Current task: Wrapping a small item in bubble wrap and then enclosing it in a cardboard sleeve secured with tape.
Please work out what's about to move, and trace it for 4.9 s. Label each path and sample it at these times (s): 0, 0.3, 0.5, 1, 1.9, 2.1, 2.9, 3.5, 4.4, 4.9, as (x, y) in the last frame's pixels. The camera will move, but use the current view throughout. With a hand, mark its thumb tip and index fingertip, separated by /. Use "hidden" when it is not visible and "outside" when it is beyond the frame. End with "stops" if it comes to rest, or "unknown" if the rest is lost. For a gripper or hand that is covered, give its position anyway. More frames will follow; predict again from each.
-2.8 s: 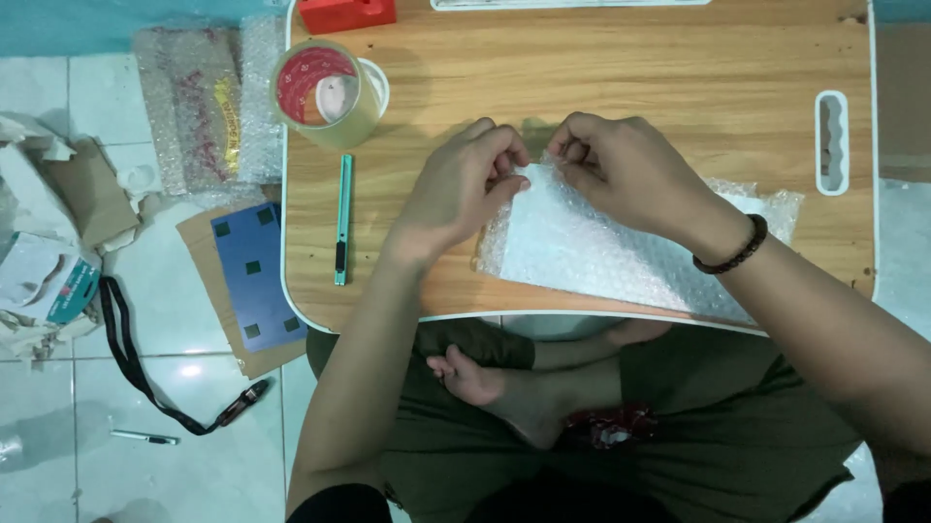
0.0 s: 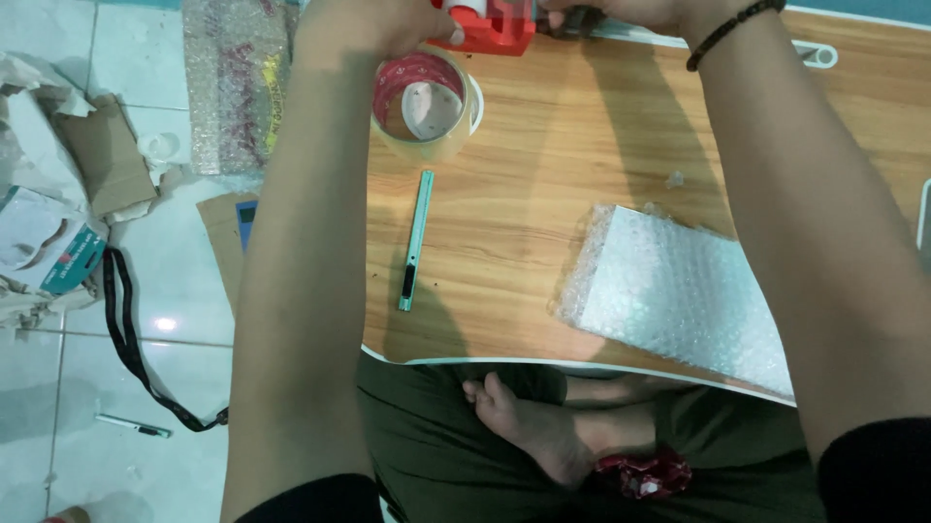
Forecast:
red tape dispenser: (484, 23) (484, 21) (484, 19) (479, 25) (515, 26) stops
left hand: (450, 35)/(431, 15) (449, 30)/(428, 10) (447, 29)/(430, 12) (440, 38)/(424, 4) (637, 380)/(616, 297) (631, 475)/(626, 426) (583, 367)/(578, 355) (583, 289)/(589, 259) (621, 288)/(616, 280) (626, 292)/(620, 283)

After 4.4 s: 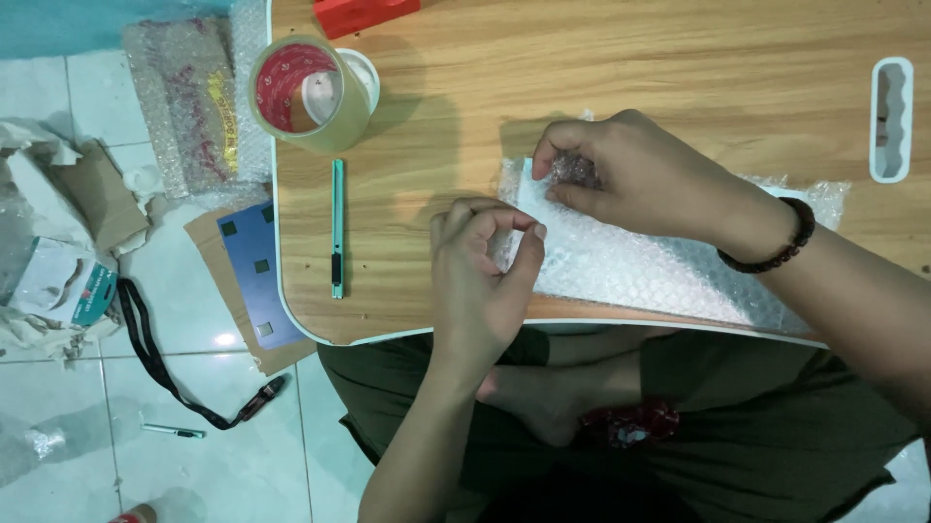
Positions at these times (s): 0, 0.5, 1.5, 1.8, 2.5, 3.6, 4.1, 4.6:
bubble-wrapped flat white item: (666, 244) (665, 246) (666, 247) (662, 245) (662, 241) (664, 230) (655, 225) (646, 225)
left hand: (538, 237)/(535, 230) (542, 240)/(534, 232) (514, 233)/(531, 207) (506, 219)/(503, 160) (512, 199)/(500, 194) (530, 204)/(507, 184) (528, 185)/(493, 168) (563, 172)/(558, 144)
right hand: (558, 196)/(545, 174) (562, 191)/(546, 179) (555, 220)/(542, 170) (556, 227)/(532, 171) (539, 222)/(525, 170) (574, 252)/(581, 212) (631, 269)/(627, 212) (748, 212)/(768, 165)

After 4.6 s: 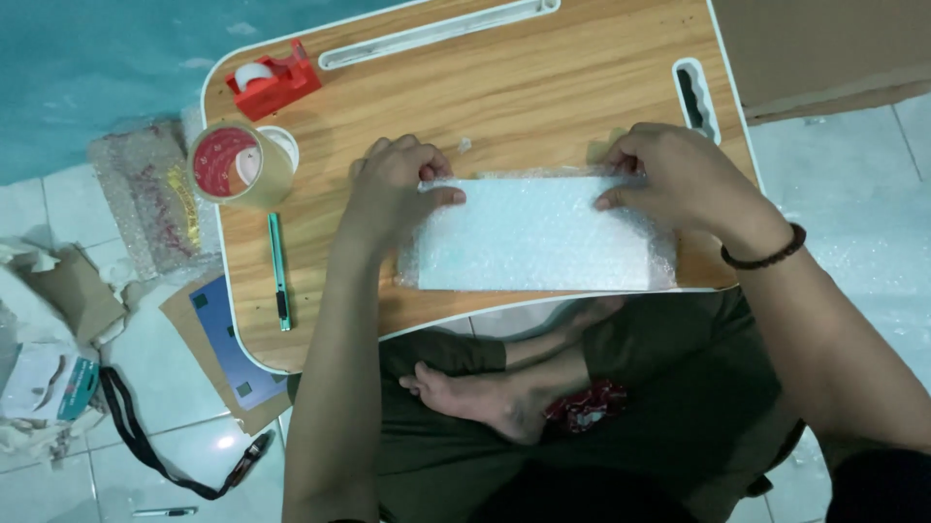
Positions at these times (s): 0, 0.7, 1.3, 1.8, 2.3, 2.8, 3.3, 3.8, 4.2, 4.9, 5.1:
bubble-wrapped flat white item: (535, 232) (523, 215) (502, 196) (503, 192) (489, 224) stops
left hand: (457, 202)/(447, 181) (348, 246)/(339, 217) (378, 238)/(384, 222) (412, 245)/(364, 175) (431, 268)/(430, 220) (489, 300)/(451, 241) (505, 191)/(469, 143) (471, 236)/(448, 180) (477, 274)/(464, 214) (472, 328)/(444, 261) (432, 427)/(421, 387)
right hand: (606, 206)/(614, 168) (640, 279)/(629, 280) (664, 236)/(626, 262) (597, 226)/(630, 179) (626, 225)/(652, 161) (556, 268)/(549, 208) (513, 194)/(510, 134) (547, 266)/(541, 166) (562, 268)/(555, 196) (577, 299)/(574, 222) (625, 384)/(614, 356)

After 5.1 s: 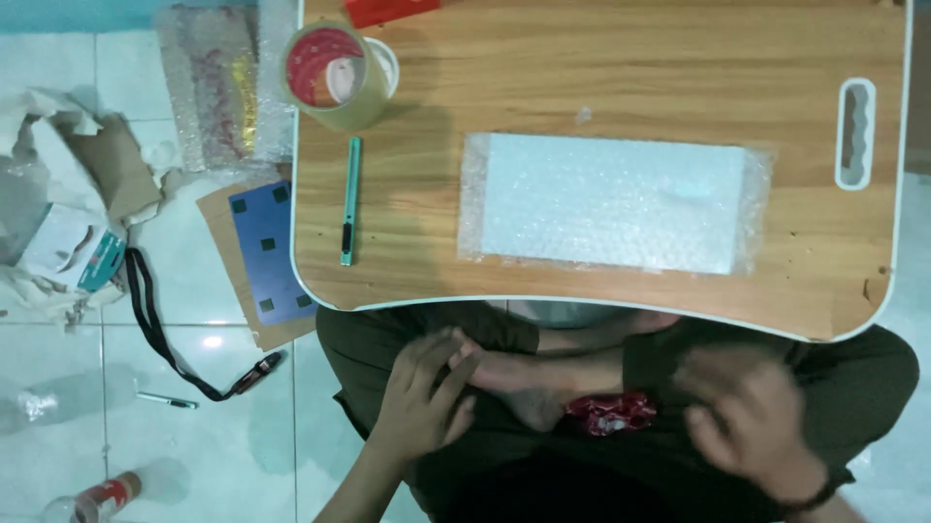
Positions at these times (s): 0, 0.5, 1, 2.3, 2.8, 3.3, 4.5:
red tape dispenser: (391, 7) (391, 7) (415, 7) (625, 130) stops
left hand: (477, 393)/(477, 352) (440, 399)/(429, 355) (437, 396)/(433, 361) (588, 154)/(602, 104) (581, 157)/(596, 105) (581, 160)/(595, 114) (581, 159)/(595, 113)
right hand: (688, 404)/(685, 373) (552, 254)/(552, 214) (460, 31)/outside (656, 93)/(653, 125) (662, 113)/(659, 142) (695, 135)/(697, 154) (677, 145)/(686, 148)

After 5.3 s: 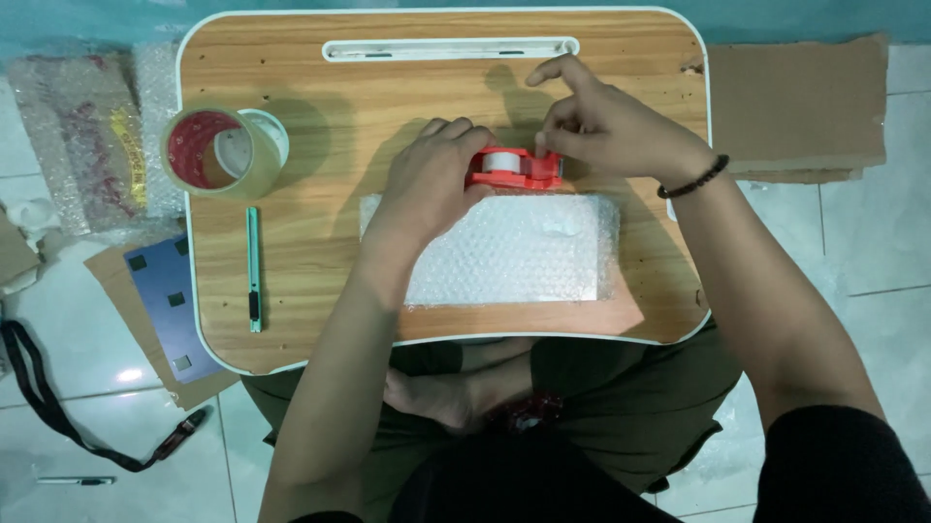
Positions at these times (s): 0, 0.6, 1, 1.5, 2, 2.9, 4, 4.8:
red tape dispenser: (515, 169) (515, 168) (513, 168) (515, 169) (511, 174) (516, 145) stops
left hand: (482, 191)/(487, 148) (482, 190)/(486, 152) (482, 192)/(485, 151) (481, 194)/(484, 153) (478, 196)/(487, 153) (512, 262)/(505, 219) (570, 353)/(571, 361) (565, 315)/(571, 311)
right hand: (547, 139)/(533, 85) (568, 165)/(546, 89) (572, 169)/(552, 93) (568, 172)/(550, 102) (563, 182)/(549, 119) (603, 336)/(655, 258) (641, 325)/(704, 288) (596, 302)/(604, 274)

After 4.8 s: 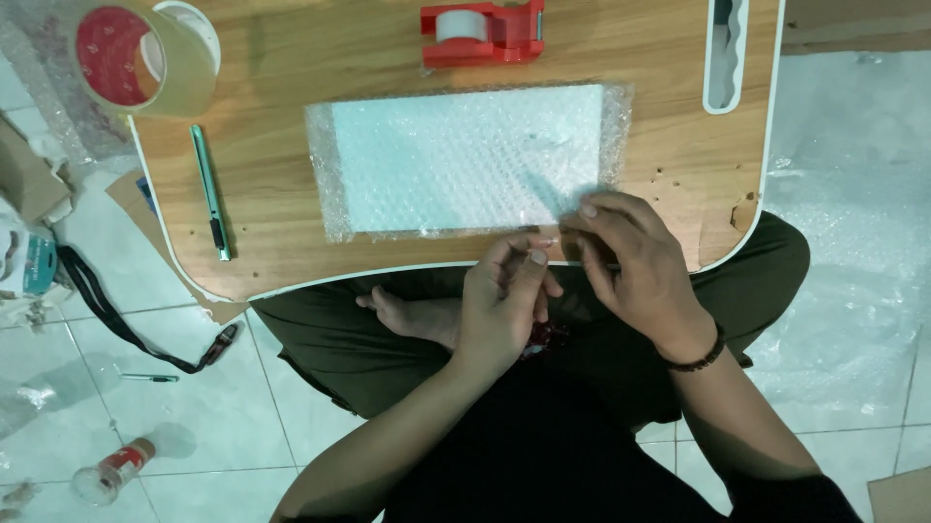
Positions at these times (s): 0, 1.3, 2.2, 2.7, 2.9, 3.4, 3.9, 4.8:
bubble-wrapped flat white item: (468, 161) (468, 161) (472, 169) (474, 176) (473, 180) (474, 190) (474, 199) (473, 199)
left hand: (538, 253)/(552, 246) (534, 249)/(549, 243) (528, 258)/(549, 259) (522, 272)/(540, 277) (521, 277)/(534, 277) (525, 293)/(534, 293) (526, 294)/(526, 299) (513, 284)/(514, 288)
right hand: (582, 236)/(579, 203) (549, 210)/(582, 132) (558, 201)/(563, 149) (542, 223)/(554, 152) (528, 214)/(568, 116) (532, 231)/(581, 122) (537, 245)/(562, 137) (543, 275)/(524, 263)

